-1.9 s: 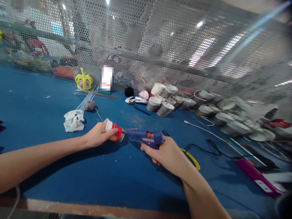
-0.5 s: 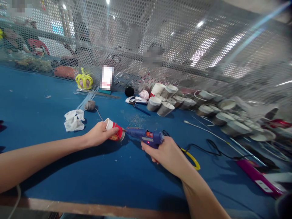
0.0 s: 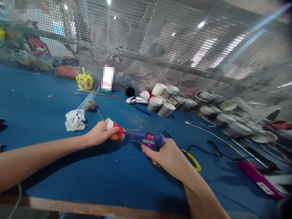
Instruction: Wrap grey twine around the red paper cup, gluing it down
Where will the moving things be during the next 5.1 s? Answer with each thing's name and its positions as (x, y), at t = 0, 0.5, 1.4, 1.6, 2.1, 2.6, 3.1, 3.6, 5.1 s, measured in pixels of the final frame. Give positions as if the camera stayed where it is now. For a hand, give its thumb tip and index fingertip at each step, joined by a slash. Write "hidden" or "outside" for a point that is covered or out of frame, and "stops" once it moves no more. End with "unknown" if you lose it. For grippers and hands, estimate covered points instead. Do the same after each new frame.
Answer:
red paper cup: (116, 131) (116, 131) (116, 132) (116, 132) (116, 132) (117, 131) (120, 137) (125, 154) (120, 143)
blue hot glue gun: (146, 137) (145, 139) (146, 137) (146, 135) (144, 132) (151, 118) (145, 121) stops
left hand: (120, 128)/(117, 137) (120, 127)/(118, 137) (120, 128)/(117, 137) (120, 129)/(113, 138) (120, 132)/(114, 142) (120, 130)/(115, 139) (121, 142)/(113, 150) (125, 165)/(118, 170) (126, 136)/(120, 146)
right hand: (142, 145)/(151, 154) (143, 146)/(150, 155) (142, 145)/(149, 153) (143, 142)/(146, 149) (141, 139)/(144, 146) (148, 125)/(150, 124) (146, 121)/(145, 126) (122, 137)/(117, 136) (140, 131)/(139, 127)

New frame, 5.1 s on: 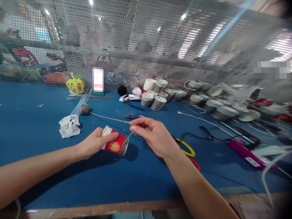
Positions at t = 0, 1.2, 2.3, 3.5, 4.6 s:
red paper cup: (115, 142) (116, 144) (117, 144) (117, 145) (112, 134)
left hand: (120, 134)/(116, 144) (120, 138)/(115, 149) (119, 144)/(113, 158) (119, 141)/(116, 151) (113, 122)/(115, 128)
right hand: (132, 127)/(130, 124) (129, 127)/(128, 124) (125, 133)/(122, 131) (124, 134)/(121, 132) (123, 134)/(123, 133)

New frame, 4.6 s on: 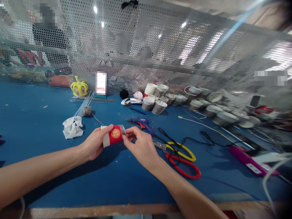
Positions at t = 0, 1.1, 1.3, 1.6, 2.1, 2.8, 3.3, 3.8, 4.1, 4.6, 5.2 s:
left hand: (116, 124)/(118, 130) (115, 125)/(117, 130) (116, 125)/(118, 129) (114, 122)/(119, 128) (116, 122)/(118, 130) (121, 144)/(122, 148) (121, 143)/(122, 147) (121, 135)/(118, 142) (120, 136)/(120, 142) (119, 140)/(118, 147) (119, 139)/(114, 148)
right hand: (125, 136)/(125, 136) (125, 137)/(125, 136) (125, 137)/(126, 136) (125, 137)/(127, 136) (124, 141)/(126, 142) (136, 126)/(123, 126) (122, 141)/(116, 129) (118, 148)/(116, 131) (132, 132)/(130, 133) (129, 141)/(126, 143) (131, 140)/(130, 144)

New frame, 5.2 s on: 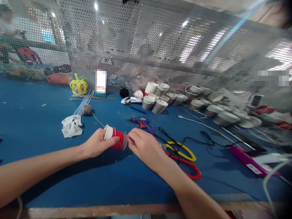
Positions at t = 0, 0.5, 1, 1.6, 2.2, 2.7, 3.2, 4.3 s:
red paper cup: (116, 138) (116, 137) (116, 137) (105, 119) (106, 120) (107, 122) (106, 122) (98, 106)
left hand: (119, 138)/(113, 147) (119, 136)/(117, 144) (119, 138)/(122, 144) (108, 115)/(108, 120) (109, 115)/(109, 118) (110, 118)/(110, 122) (111, 119)/(110, 123) (101, 100)/(100, 101)
right hand: (131, 139)/(130, 143) (132, 133)/(135, 138) (126, 130)/(129, 138) (132, 147)/(129, 146) (122, 150)/(123, 138) (147, 133)/(146, 125) (153, 127)/(151, 125) (101, 162)/(99, 145)

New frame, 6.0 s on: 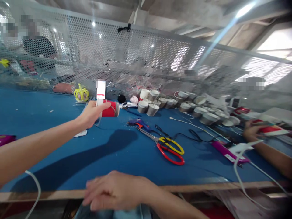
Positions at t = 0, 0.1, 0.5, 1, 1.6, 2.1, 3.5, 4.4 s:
red paper cup: (108, 109) (112, 118) (116, 130) (113, 131) stops
blue hot glue gun: (140, 124) (140, 124) (138, 123) (143, 116) (135, 130) (135, 132) (136, 129) (136, 129)
left hand: (112, 105)/(112, 106) (115, 115)/(113, 118) (119, 128)/(117, 134) (117, 129)/(114, 134) (116, 128)/(116, 132) (116, 126)/(117, 131) (117, 130)/(117, 135) (117, 132)/(115, 138)
right hand: (103, 180)/(97, 176) (120, 147)/(113, 152) (140, 122)/(140, 121) (140, 123)/(141, 125) (135, 135)/(139, 139) (134, 136)/(138, 139) (136, 133)/(139, 137) (135, 133)/(141, 139)

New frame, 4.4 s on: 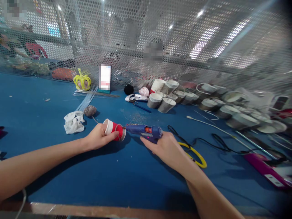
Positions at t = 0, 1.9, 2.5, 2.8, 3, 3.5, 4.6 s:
red paper cup: (115, 131) (114, 130) (115, 131) (115, 131) (115, 131) (114, 130) (119, 141)
blue hot glue gun: (145, 131) (145, 133) (145, 130) (144, 129) (144, 131) (145, 133) (143, 119)
left hand: (119, 133)/(117, 139) (118, 130)/(119, 134) (119, 132)/(116, 138) (119, 133)/(114, 139) (119, 132)/(115, 139) (118, 130)/(118, 135) (120, 153)/(125, 155)
right hand: (142, 136)/(149, 145) (143, 139)/(153, 147) (141, 137)/(150, 146) (141, 136)/(150, 147) (142, 137)/(150, 146) (143, 139)/(152, 148) (143, 118)/(146, 124)

